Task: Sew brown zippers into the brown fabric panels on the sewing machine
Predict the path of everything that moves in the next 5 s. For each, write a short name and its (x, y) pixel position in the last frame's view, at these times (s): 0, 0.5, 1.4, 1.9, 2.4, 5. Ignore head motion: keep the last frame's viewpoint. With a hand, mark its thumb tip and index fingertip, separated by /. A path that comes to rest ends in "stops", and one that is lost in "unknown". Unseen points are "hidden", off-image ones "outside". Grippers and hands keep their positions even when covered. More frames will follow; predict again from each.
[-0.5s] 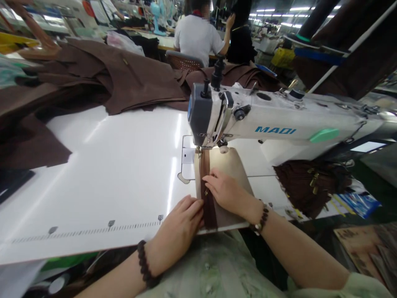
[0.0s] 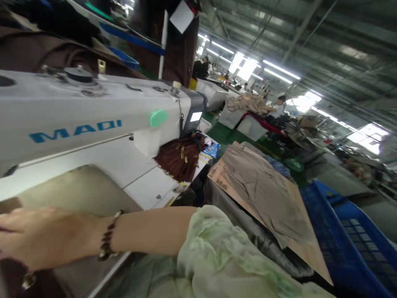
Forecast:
tan pocket lining fabric: (78, 203) (107, 233) (129, 230) (129, 226) (121, 227) outside
brown zipper with brass pull: (32, 281) (36, 279) outside (59, 285) (57, 278) (40, 287)

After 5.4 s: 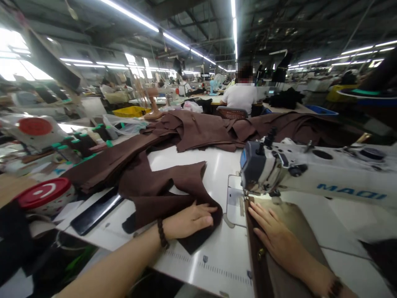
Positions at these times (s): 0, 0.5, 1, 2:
brown fabric panel with zipper slit: (167, 195) (177, 207) (189, 211) (207, 203)
left hand: (213, 218)/(212, 230) (215, 234)/(217, 200) (226, 291)/(232, 230) (256, 235)/(263, 220)

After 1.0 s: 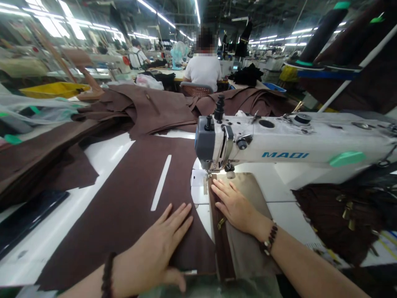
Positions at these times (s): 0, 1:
brown fabric panel with zipper slit: (146, 207) (167, 193)
left hand: (188, 272)/(195, 213) (214, 213)/(222, 197)

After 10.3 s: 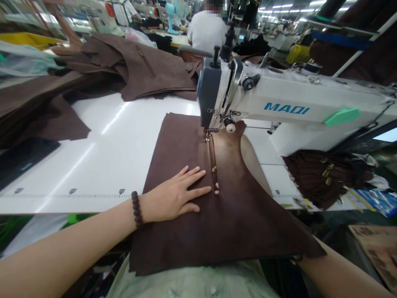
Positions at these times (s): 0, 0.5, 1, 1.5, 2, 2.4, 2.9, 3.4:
tan pocket lining fabric: (253, 164) (253, 164) (253, 164) (253, 164) (252, 161) (250, 154) (247, 151) (246, 147)
brown zipper with brass pull: hidden hidden (212, 164) (213, 163) (213, 161) (213, 154) (211, 147) (210, 143)
brown fabric panel with zipper slit: (208, 199) (208, 196) (207, 193) (204, 189) (205, 186) (203, 180) (201, 168) (196, 157)
left hand: (200, 208)/(210, 189) (209, 209)/(216, 192) (209, 213)/(215, 195) (210, 215)/(217, 195) (211, 210)/(217, 193) (209, 193)/(215, 181) (206, 174)/(212, 168) (204, 161)/(211, 157)

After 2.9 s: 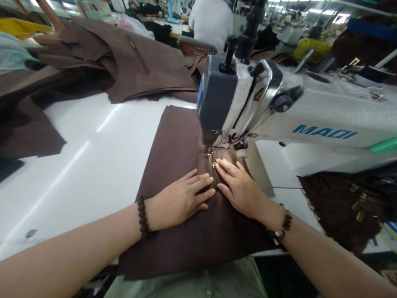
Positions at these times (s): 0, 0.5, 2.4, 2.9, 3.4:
brown fabric panel with zipper slit: (202, 195) (197, 178) (195, 155) stops
left hand: (209, 205)/(216, 194) (206, 186)/(214, 179) (209, 177)/(214, 165) (208, 172)/(211, 162) (205, 170)/(213, 163)
right hand: (220, 184)/(214, 166) (216, 170)/(213, 155) (218, 153)/(214, 159) unknown

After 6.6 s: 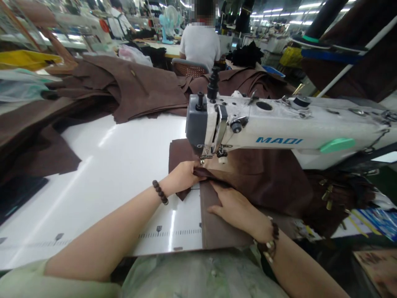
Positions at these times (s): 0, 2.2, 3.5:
brown fabric panel with zipper slit: (254, 178) (244, 176) (241, 177)
left hand: (203, 177)/(204, 175) (208, 183)/(201, 174) (208, 187)/(201, 166)
right hand: (208, 208)/(208, 183) (210, 180)/(207, 171) unknown

